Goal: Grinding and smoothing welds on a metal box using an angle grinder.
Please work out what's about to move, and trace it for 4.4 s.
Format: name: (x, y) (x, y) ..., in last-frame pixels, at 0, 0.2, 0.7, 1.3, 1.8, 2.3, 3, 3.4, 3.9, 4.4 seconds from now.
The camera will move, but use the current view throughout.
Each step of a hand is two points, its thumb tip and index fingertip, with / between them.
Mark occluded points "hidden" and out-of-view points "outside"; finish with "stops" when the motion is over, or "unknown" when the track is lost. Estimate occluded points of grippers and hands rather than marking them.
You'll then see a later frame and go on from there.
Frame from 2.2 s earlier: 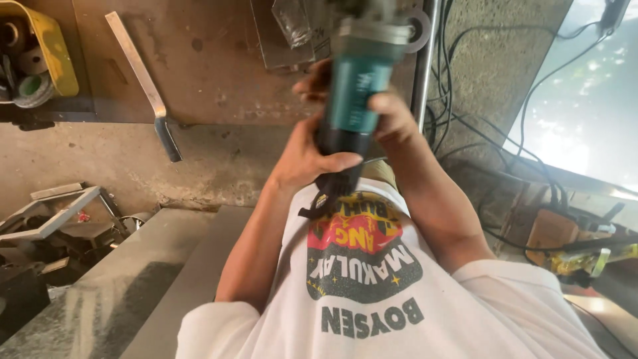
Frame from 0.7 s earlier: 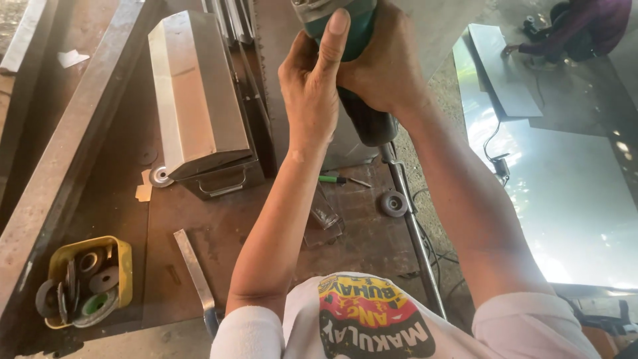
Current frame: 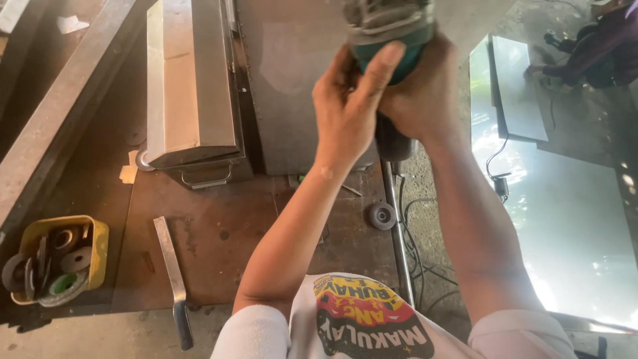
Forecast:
teal angle grinder: (391, 55) (376, 54) (479, 68) (555, 75) (544, 95) (514, 91) (521, 82) (519, 82) (518, 97) (530, 89)
left hand: (389, 63)/(383, 43) (377, 62)/(372, 46) (504, 71)/(469, 57) (610, 87)/(540, 70) (576, 105)/(519, 96) (532, 100)/(495, 84) (541, 93)/(504, 72) (540, 95)/(499, 73) (544, 107)/(501, 86) (572, 100)/(520, 80)
right hand: (358, 69)/(374, 39) (341, 75)/(370, 30) (445, 74)/(457, 56) (512, 95)/(512, 82) (532, 112)/(510, 86) (539, 105)/(496, 86) (549, 103)/(515, 70) (540, 107)/(501, 80) (541, 120)/(496, 98) (559, 109)/(509, 84)

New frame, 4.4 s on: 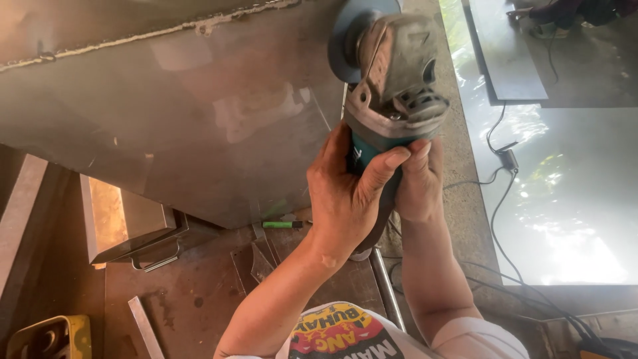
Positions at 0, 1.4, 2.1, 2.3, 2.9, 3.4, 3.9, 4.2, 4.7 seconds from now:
teal angle grinder: (389, 130) (445, 115) (427, 146) (411, 139) (400, 137) (397, 150) (393, 148) stops
left hand: (402, 154)/(375, 122) (463, 118)/(420, 88) (444, 151)/(416, 141) (435, 157)/(403, 143) (423, 155)/(376, 128) (416, 168)/(376, 142) (404, 171)/(367, 138) (401, 178)/(368, 141) (397, 174)/(371, 140)
right hand: (426, 147)/(389, 114) (506, 64)/(425, 75) (481, 128)/(410, 116) (462, 133)/(407, 114) (468, 129)/(409, 101) (453, 148)/(397, 125) (449, 153)/(396, 123) (447, 162)/(398, 125) (446, 157)/(397, 128)

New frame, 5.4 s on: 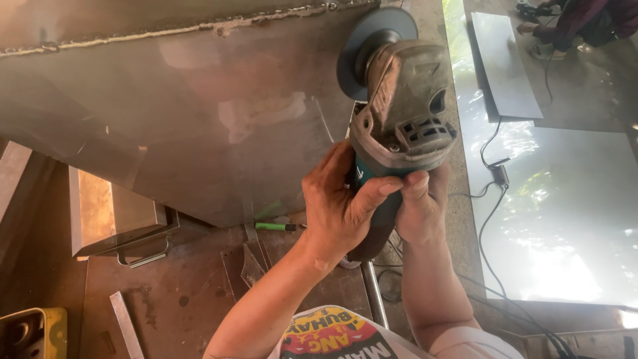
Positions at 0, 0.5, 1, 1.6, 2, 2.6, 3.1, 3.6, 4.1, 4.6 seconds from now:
teal angle grinder: (396, 155) (405, 126) (384, 127) (405, 120) (398, 120) (405, 150) (402, 179) (410, 162) (398, 124) (398, 121)
left hand: (400, 187)/(377, 155) (398, 153)/(384, 118) (363, 159)/(358, 114) (399, 146)/(385, 116) (383, 143)/(376, 123) (375, 120)/(401, 116) (374, 140)/(389, 152) (386, 144)/(410, 129) (383, 138)/(399, 115) (386, 142)/(398, 121)
right hand: (423, 183)/(403, 137) (420, 162)/(402, 117) (384, 166)/(382, 116) (420, 155)/(416, 106) (408, 150)/(400, 107) (456, 101)/(443, 103) (429, 114)/(421, 133) (450, 137)/(451, 109) (412, 140)/(399, 118) (416, 143)/(401, 113)

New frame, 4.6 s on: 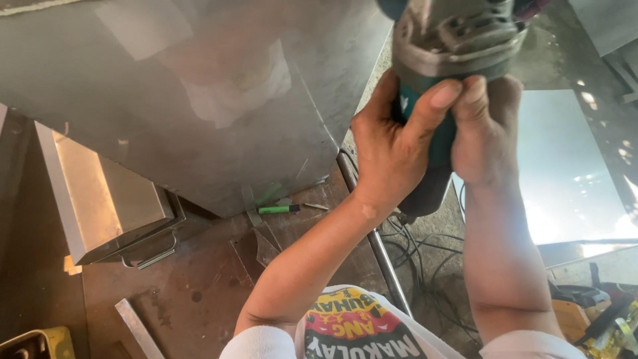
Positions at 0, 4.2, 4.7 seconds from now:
teal angle grinder: (447, 75) (440, 94) (300, 106)
left hand: (450, 92)/(434, 79) (410, 82)/(424, 62) (236, 91)/(281, 50)

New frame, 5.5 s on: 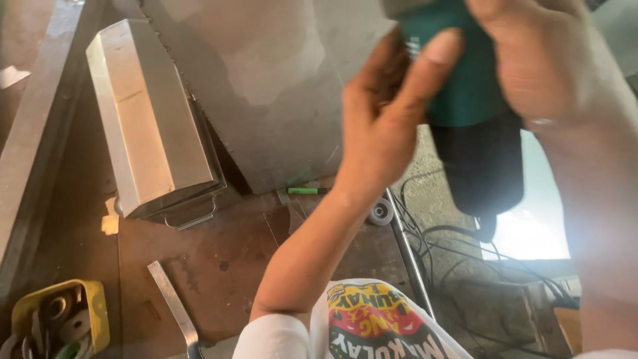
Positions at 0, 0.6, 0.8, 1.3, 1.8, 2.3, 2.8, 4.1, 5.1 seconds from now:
teal angle grinder: (464, 75) (582, 67) (586, 69) (535, 57) (526, 61) (496, 63) (430, 57) (383, 59) (305, 63)
left hand: (437, 49)/(434, 26) (621, 50)/(559, 33) (610, 87)/(542, 61) (544, 61)/(517, 51) (533, 62)/(502, 52) (492, 77)/(477, 56) (411, 80)/(418, 55) (358, 85)/(377, 58) (276, 109)/(311, 71)
right hand: (475, 3)/(453, 18) outside/(600, 20) (630, 80)/(568, 56) (558, 79)/(517, 52) (539, 85)/(502, 58) (507, 96)/(483, 65) (427, 93)/(424, 62) (366, 100)/(384, 75) (279, 108)/(317, 65)

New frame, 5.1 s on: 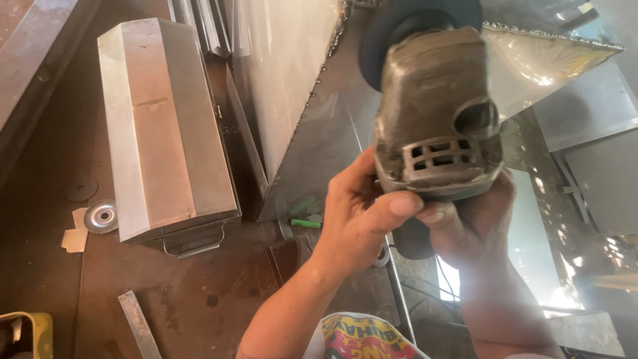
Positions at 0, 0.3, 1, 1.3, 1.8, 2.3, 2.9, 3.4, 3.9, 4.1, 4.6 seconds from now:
teal angle grinder: (435, 155) (410, 152) (487, 154) (488, 155) (486, 154) (456, 153) (447, 150) (555, 153) (541, 154) (534, 153) (510, 148)
left hand: (409, 203)/(413, 151) (387, 205)/(395, 156) (474, 194)/(466, 148) (480, 192)/(462, 147) (476, 189)/(456, 145) (437, 198)/(432, 146) (429, 193)/(424, 160) (559, 179)/(522, 149) (541, 189)/(503, 149) (537, 191)/(502, 147) (501, 189)/(478, 143)
right hand: (425, 208)/(429, 151) (399, 218)/(409, 148) (488, 207)/(470, 160) (490, 205)/(471, 159) (485, 204)/(467, 158) (453, 208)/(443, 165) (450, 207)/(446, 147) (570, 200)/(527, 158) (550, 202)/(508, 166) (542, 205)/(505, 167) (512, 202)/(486, 163)

